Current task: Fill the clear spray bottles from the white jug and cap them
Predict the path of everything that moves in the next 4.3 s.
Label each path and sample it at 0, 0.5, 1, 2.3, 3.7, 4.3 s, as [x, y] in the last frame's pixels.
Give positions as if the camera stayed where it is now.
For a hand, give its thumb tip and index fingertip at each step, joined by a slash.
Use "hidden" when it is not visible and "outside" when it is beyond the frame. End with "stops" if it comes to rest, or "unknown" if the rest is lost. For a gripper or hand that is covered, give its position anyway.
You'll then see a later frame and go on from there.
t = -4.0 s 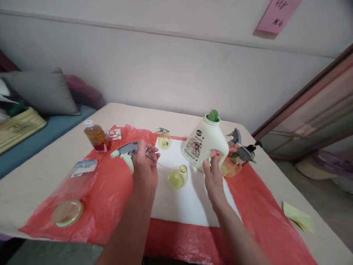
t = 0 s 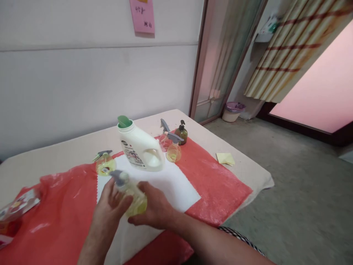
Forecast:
clear yellow spray bottle: [133, 199] [198, 143] [187, 149] stops
grey and green trigger spray head: [119, 177] [208, 124] [192, 136] stops
clear yellow spray bottle: [106, 166] [106, 166] [106, 166] [104, 188] [116, 214] [116, 219]
grey and green trigger spray head: [103, 155] [103, 155] [103, 155] [88, 149] [87, 201] outside
left hand: [130, 189]/[121, 175] [127, 187]/[123, 182] [119, 186]/[118, 184] [112, 194]/[84, 191] [94, 192]/[101, 193] outside
right hand: [127, 223]/[136, 188] [189, 144]/[199, 140] [193, 146]/[201, 142] [136, 188]/[133, 174] [132, 226]/[124, 198] [122, 231]/[122, 199]

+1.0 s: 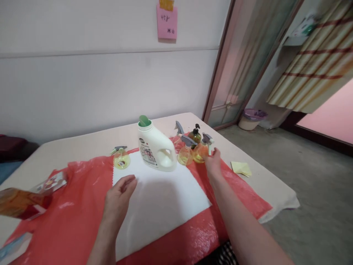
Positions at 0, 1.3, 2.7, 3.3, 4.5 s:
white detergent jug with green spout: [155, 147] [155, 147] [155, 147] [155, 147] [172, 169]
clear yellow spray bottle: [121, 160] [123, 179] [134, 204] [134, 208] [130, 209]
grey and green trigger spray head: [120, 149] [110, 141] [99, 190] outside [1, 240]
left hand: [136, 179]/[134, 177] [130, 185]/[107, 179] [116, 181]/[121, 183] [19, 212]/[42, 212] [32, 203]/[47, 207]
right hand: [207, 150]/[216, 147] [152, 182]/[149, 170] [144, 218]/[138, 191] [134, 222]/[136, 192] [158, 183]/[173, 142]

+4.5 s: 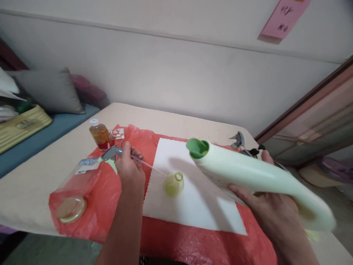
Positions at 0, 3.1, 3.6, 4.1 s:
white detergent jug with green spout: [256, 179] [262, 188] [258, 188] hidden
grey and green trigger spray head: [112, 154] [107, 154] [105, 154] [104, 154]
right hand: [230, 182]/[263, 153] [245, 195]/[238, 167] [256, 195]/[238, 161] unknown

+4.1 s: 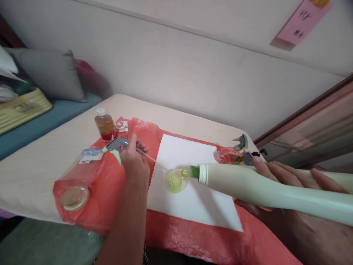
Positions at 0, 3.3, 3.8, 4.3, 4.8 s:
white detergent jug with green spout: hidden hidden hidden [268, 175] [207, 146]
grey and green trigger spray head: [116, 145] [117, 145] [117, 145] [119, 145] [124, 144]

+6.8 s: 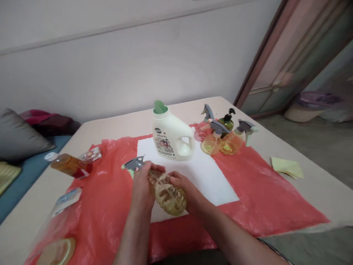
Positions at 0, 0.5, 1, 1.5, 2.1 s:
clear yellow spray bottle: [168, 195] [157, 184] [159, 184] [155, 185] [155, 181]
grey and green trigger spray head: [133, 165] [120, 165] [121, 165] [118, 167] [117, 169]
left hand: [150, 161]/[153, 167] [139, 159]/[143, 162] [140, 160]/[143, 163] [138, 161]/[142, 163] [133, 160]/[140, 163]
right hand: [170, 177]/[166, 178] [174, 171]/[157, 186] [174, 170]/[157, 186] [171, 172]/[158, 182] [160, 191]/[161, 175]

